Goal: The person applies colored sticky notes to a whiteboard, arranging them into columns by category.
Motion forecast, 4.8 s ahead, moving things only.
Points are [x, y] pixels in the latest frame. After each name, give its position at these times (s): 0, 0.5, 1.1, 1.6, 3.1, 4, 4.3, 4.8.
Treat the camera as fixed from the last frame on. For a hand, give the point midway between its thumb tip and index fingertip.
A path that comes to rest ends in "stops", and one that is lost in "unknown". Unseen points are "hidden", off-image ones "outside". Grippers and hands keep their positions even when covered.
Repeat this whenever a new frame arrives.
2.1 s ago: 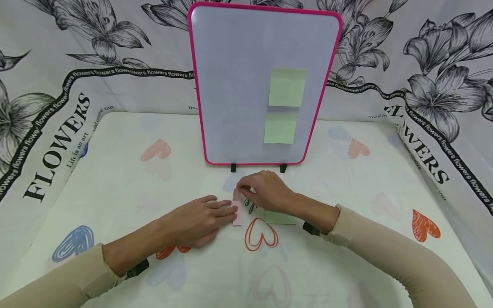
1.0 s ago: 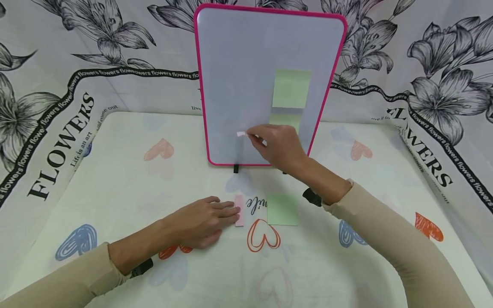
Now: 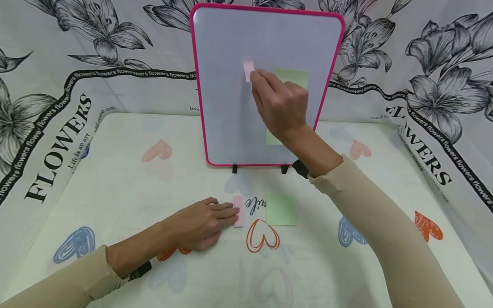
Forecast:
narrow pink sticky note: [249, 72] [250, 77] [249, 80] stops
left hand: [223, 226] [224, 226] [226, 226] [232, 218] [233, 83] [234, 85] [234, 92] [212, 153]
right hand: [248, 76] [248, 82] [248, 88] [246, 93] [243, 86] [246, 84] [246, 93] [238, 176]

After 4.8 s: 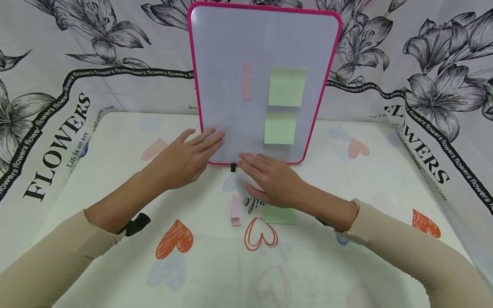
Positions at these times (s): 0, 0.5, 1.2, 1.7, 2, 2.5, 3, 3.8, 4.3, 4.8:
narrow pink sticky note: [236, 209] [236, 209] [235, 208] [237, 202] [236, 198] [243, 177] [246, 152] [247, 118] stops
left hand: [210, 152] [213, 215] [218, 220] stops
right hand: [236, 175] [232, 211] [232, 217] [236, 207] [235, 202] [241, 179] [244, 156] [244, 125] [242, 123] [241, 131]

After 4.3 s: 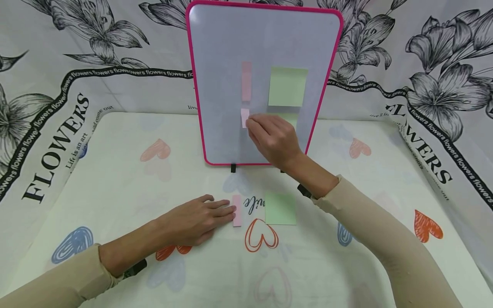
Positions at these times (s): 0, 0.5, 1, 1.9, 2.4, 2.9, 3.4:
left hand: [220, 223] [220, 222] [221, 223] [227, 132] [226, 128] stops
right hand: [242, 124] [241, 131] [240, 134] [241, 131] [239, 133] [242, 122] [245, 126]

